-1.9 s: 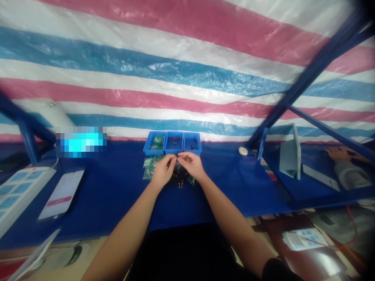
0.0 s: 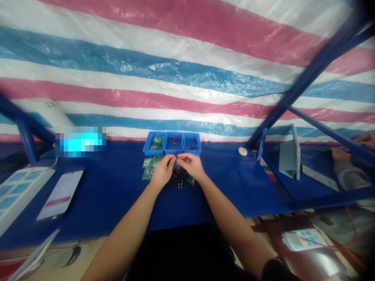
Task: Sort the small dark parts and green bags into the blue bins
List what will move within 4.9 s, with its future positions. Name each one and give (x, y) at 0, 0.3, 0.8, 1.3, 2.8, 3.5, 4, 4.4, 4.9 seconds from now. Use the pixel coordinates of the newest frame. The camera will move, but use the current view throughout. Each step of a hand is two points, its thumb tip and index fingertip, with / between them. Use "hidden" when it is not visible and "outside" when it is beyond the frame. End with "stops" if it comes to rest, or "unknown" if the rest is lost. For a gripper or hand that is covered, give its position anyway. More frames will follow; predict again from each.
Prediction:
left hand: (175, 160)/(176, 159) (175, 159)/(176, 160) (175, 160)/(176, 159) (175, 160)/(176, 162) (174, 160)/(173, 167) (175, 160)/(176, 162) stops

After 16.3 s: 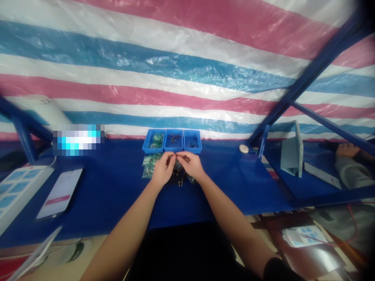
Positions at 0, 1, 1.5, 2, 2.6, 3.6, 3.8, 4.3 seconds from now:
small dark part: (176, 155) (176, 154) (176, 154) (176, 155) (176, 154) (176, 154) (178, 154) (186, 152)
right hand: (178, 158)/(176, 154) (178, 159)/(176, 153) (179, 158)/(177, 153) (178, 159)/(176, 154) (178, 159)/(176, 155) (179, 158)/(177, 154) (179, 157)/(178, 154) (188, 154)/(184, 152)

